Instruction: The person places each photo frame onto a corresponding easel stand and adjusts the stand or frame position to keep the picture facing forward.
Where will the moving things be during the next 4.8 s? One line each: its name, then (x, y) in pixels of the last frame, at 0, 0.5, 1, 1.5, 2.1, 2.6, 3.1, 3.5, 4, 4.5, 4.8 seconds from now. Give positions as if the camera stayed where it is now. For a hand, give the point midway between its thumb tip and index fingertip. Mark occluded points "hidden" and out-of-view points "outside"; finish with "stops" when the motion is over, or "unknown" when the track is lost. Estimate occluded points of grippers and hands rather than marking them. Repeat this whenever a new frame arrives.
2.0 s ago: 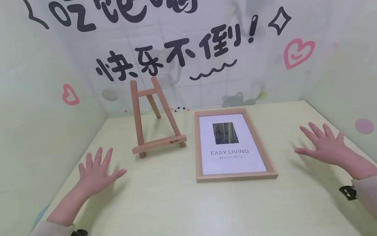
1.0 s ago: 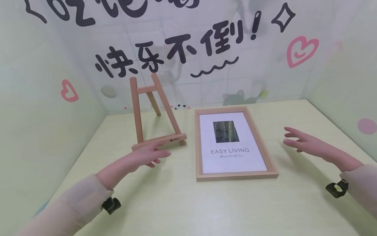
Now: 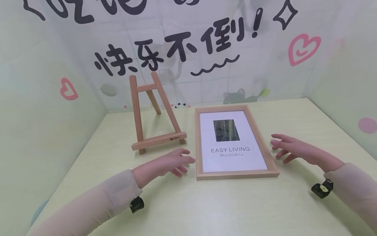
left hand: (187, 156) (193, 158) (194, 162) (196, 165) (196, 165) (196, 163) (190, 156) (190, 156) (191, 155) stops
right hand: (267, 140) (262, 144) (259, 147) (259, 150) (261, 149) (261, 148) (260, 148) (263, 147) stops

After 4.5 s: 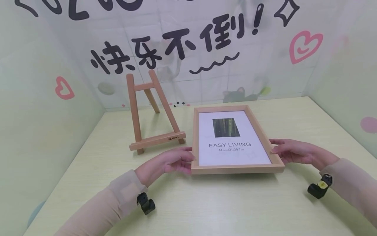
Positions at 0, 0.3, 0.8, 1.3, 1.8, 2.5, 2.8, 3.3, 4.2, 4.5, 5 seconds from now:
wooden photo frame: (231, 135) (231, 135) (231, 135) (233, 135) (233, 132) (236, 121) (236, 117) (236, 99) (234, 77) (228, 69) (211, 62)
left hand: (190, 153) (190, 153) (192, 155) (192, 155) (193, 154) (192, 147) (192, 144) (188, 134) (178, 120) (172, 114) (160, 106)
right hand: (263, 145) (263, 145) (262, 146) (266, 146) (268, 144) (272, 139) (272, 136) (273, 127) (275, 106) (268, 97) (249, 86)

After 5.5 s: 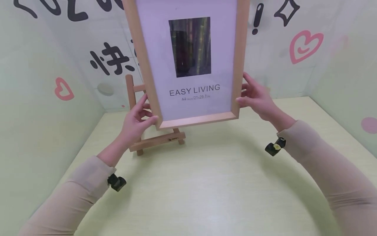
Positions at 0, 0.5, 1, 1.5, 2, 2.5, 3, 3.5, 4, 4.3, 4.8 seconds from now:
wooden photo frame: (193, 62) (178, 64) (171, 68) (165, 72) (158, 76) (153, 78) (150, 81) (149, 84) (147, 87) stops
left hand: (149, 104) (138, 105) (134, 107) (129, 111) (125, 114) (120, 117) (118, 119) (116, 121) (115, 124) (116, 125) unknown
right hand: (230, 84) (216, 84) (210, 87) (204, 90) (198, 92) (192, 95) (189, 96) (187, 99) (185, 102) stops

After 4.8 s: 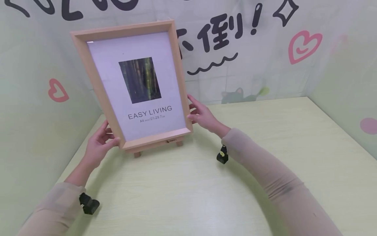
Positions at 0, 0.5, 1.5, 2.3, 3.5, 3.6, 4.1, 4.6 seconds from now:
right hand: (181, 105) (181, 105) (181, 105) (179, 119) (178, 122) (178, 122) (177, 122) (176, 125)

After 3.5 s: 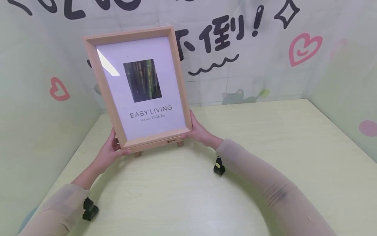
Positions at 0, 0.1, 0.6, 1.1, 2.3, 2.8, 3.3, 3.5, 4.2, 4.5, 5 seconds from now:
wooden photo frame: (145, 91) (145, 91) (144, 92) (144, 92) (144, 91) (144, 91) (144, 91) (144, 91) (149, 90) (156, 88) (163, 87)
small wooden easel stand: (155, 145) (155, 145) (155, 145) (155, 145) (155, 145) (155, 145) (155, 145) (155, 145) (159, 143) (166, 140) (172, 139)
left hand: (120, 136) (120, 136) (121, 136) (121, 136) (119, 136) (117, 136) (117, 136) (118, 136) (123, 134) (130, 131) (137, 130)
right hand: (179, 121) (179, 121) (178, 121) (177, 124) (177, 128) (180, 123) (179, 124) (179, 124) (183, 122) (189, 121) (195, 119)

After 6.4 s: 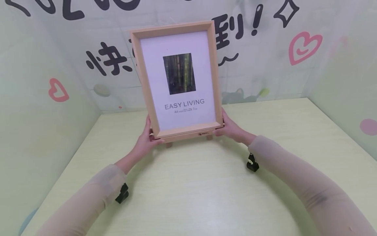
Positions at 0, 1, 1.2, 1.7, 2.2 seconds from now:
wooden photo frame: (181, 84) (191, 83) (192, 83) stops
small wooden easel stand: (188, 136) (195, 135) stops
left hand: (152, 126) (160, 124) stops
right hand: (210, 118) (217, 119) stops

